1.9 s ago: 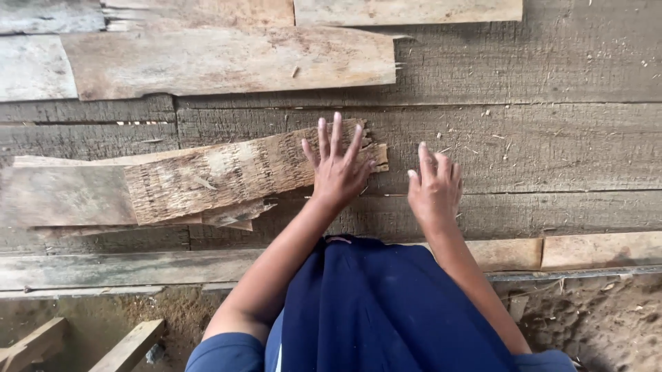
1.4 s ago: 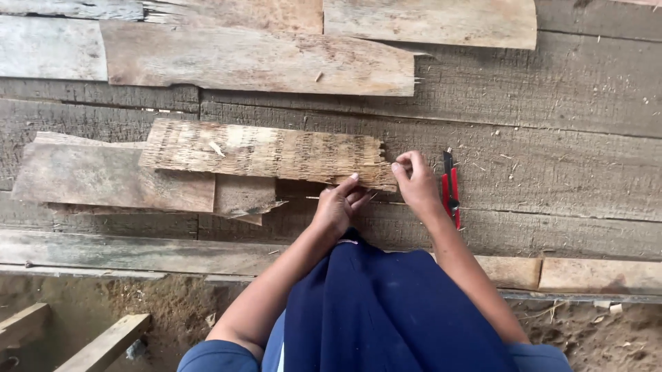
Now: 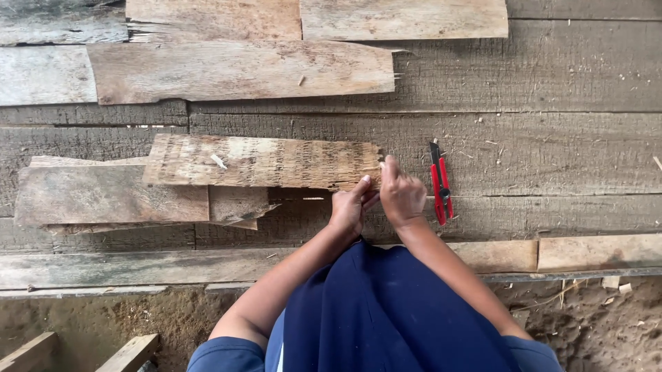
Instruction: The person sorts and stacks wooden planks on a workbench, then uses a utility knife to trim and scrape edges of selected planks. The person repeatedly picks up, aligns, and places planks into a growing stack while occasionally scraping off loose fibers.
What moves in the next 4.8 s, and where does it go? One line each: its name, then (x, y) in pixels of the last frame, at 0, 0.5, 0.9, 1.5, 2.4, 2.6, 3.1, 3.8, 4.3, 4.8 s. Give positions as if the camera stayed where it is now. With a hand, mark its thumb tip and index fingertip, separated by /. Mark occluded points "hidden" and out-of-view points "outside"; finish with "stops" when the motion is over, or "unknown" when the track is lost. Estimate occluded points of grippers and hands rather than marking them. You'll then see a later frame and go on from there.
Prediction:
rough, ridged brown veneer strip: (264, 162) (264, 163) (266, 164) (261, 163) (263, 162) (264, 162) (261, 156) (262, 143) stops
red utility knife: (441, 184) (441, 184) (441, 184) (441, 184) (441, 184) (441, 184) (441, 184) (418, 208) (389, 233) (394, 234)
small veneer offcut: hidden hidden hidden hidden (393, 186) (393, 186) (385, 175) (386, 156) stops
left hand: (373, 176)/(370, 186) (377, 174)/(376, 183) (382, 181)/(378, 184) (382, 180)/(378, 185) (386, 188)/(379, 191) (391, 191)/(382, 194) (382, 178)/(376, 181) (362, 181)/(376, 166) (361, 183)/(374, 165) (368, 188)/(375, 162)
right hand: (381, 168)/(388, 160) (390, 163)/(391, 163) (394, 169)/(392, 171) (392, 176)/(392, 168) (388, 191)/(392, 178) (388, 198)/(394, 183) (386, 182)/(394, 176) (409, 192)/(419, 170) (382, 190)/(382, 160) (386, 191)/(383, 164)

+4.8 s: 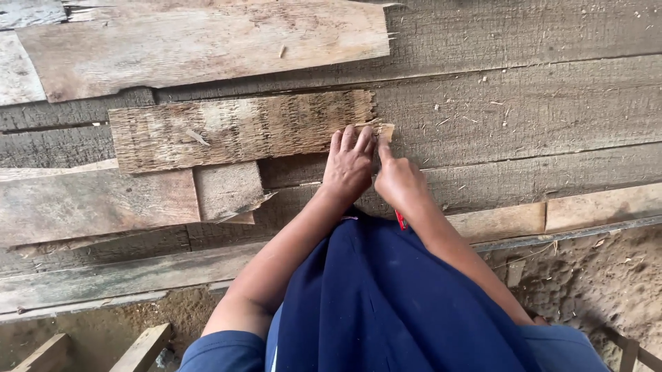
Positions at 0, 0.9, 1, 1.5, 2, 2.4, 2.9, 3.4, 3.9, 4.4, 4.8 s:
rough, ridged brown veneer strip: (245, 128) (255, 126) (259, 123) (167, 177) (127, 199) (125, 193) (138, 190) (118, 202) (78, 239) (190, 226) (257, 258)
stack of thin veneer planks: (124, 202) (124, 202) (124, 202) (124, 202) (124, 202) (127, 210) (125, 183) (100, 197) (41, 209) (170, 193) (235, 229)
red utility knife: (399, 212) (452, 162) (452, 162) (452, 162) (452, 162) (452, 162) (452, 162) (452, 162) (452, 162) (405, 149) (408, 149)
small veneer offcut: (386, 132) (389, 135) (383, 163) (385, 164) (388, 166) (388, 166) (388, 166) (388, 166) (388, 166) (388, 166) hidden
left hand: (369, 167)/(374, 137) (315, 140)/(314, 146) (314, 135)/(314, 140) (246, 199)/(255, 195) (110, 238)/(131, 235) (96, 219)/(119, 224) (124, 198)/(125, 207) (132, 221)/(138, 211) (32, 271)/(43, 232) (195, 263)/(187, 221) (298, 286)/(275, 252)
right hand: (389, 169)/(383, 139) (386, 154)/(388, 145) (391, 166)/(392, 161) (332, 163)/(332, 136) (146, 187)/(148, 141) (147, 206)/(173, 170) (163, 210)/(178, 173) (146, 223)/(161, 178) (339, 142)/(347, 121) (414, 176)/(397, 163) (425, 185)/(409, 174)

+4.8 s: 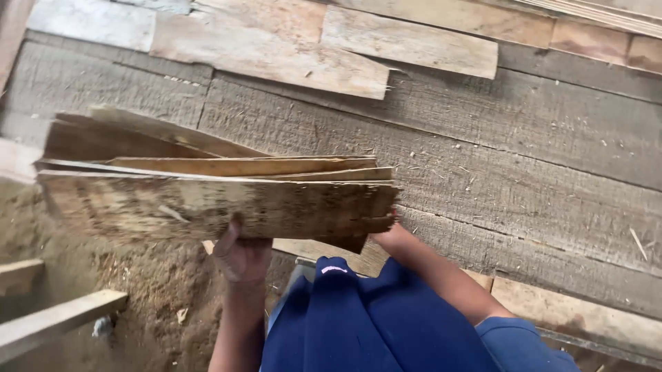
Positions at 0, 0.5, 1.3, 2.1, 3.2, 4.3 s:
rough, ridged brown veneer strip: (219, 207) (284, 248) (481, 220) (496, 160) (520, 121) (520, 121)
stack of thin veneer planks: (212, 165) (258, 235) (401, 248) (362, 244) (437, 172) (357, 185)
red utility knife: (376, 176) (379, 178) (379, 178) (379, 178) hidden (387, 221)
left hand: (233, 221)/(231, 197) (277, 279)/(286, 258) (401, 268)/(401, 250) (368, 260)/(363, 245) (432, 191)/(414, 175) (347, 194)/(352, 200)
right hand: (370, 195)/(361, 181) (433, 231)/(433, 221) (654, 278)/(656, 281) (614, 178)/(611, 172) (619, 203)/(618, 205) (394, 228)/(383, 222)

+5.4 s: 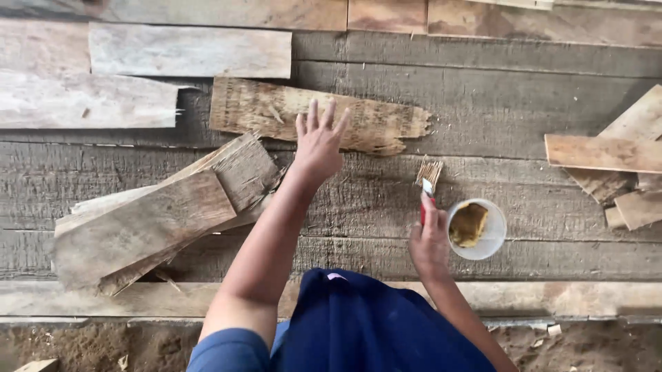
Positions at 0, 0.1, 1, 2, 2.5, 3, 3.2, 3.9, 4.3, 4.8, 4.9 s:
rough, ridged brown veneer strip: (319, 118) (321, 116) (377, 94) (332, 181) (333, 188) stops
red utility knife: (426, 207) (434, 206) (465, 200) (444, 198) (396, 172) (396, 179) (396, 181) (397, 190) hidden hidden hidden
left hand: (332, 156)/(347, 114) (331, 148)/(352, 102) (373, 148)/(392, 100) (318, 172)/(322, 153) (390, 193)/(372, 159) stops
right hand: (418, 225)/(422, 194) (425, 225)/(430, 193) (464, 189)/(474, 184) (442, 190)/(448, 182) (394, 183)/(399, 159) (390, 178)/(389, 157) (398, 191)/(397, 171) (402, 204)/(406, 178) (388, 174)/(388, 148) (397, 200)/(396, 178) (403, 209)/(402, 188)

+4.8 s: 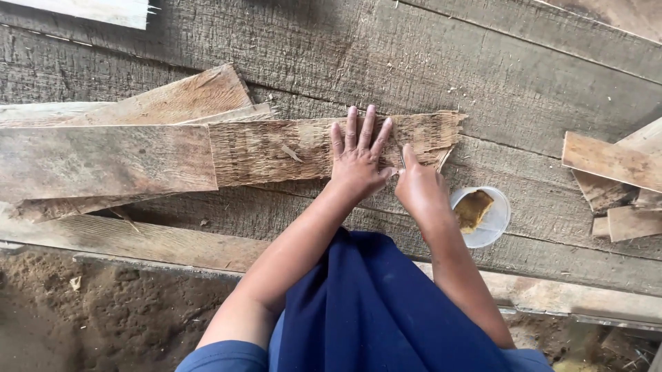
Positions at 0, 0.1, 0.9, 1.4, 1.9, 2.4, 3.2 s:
red utility knife: hidden hidden (402, 132) (425, 207) (413, 169) (402, 133) hidden
right hand: (402, 175)/(404, 150) (406, 186)/(408, 162) (398, 144)/(401, 115) (400, 152)/(399, 123) (407, 194)/(409, 168) (399, 146)/(404, 116) (403, 173)/(403, 145)

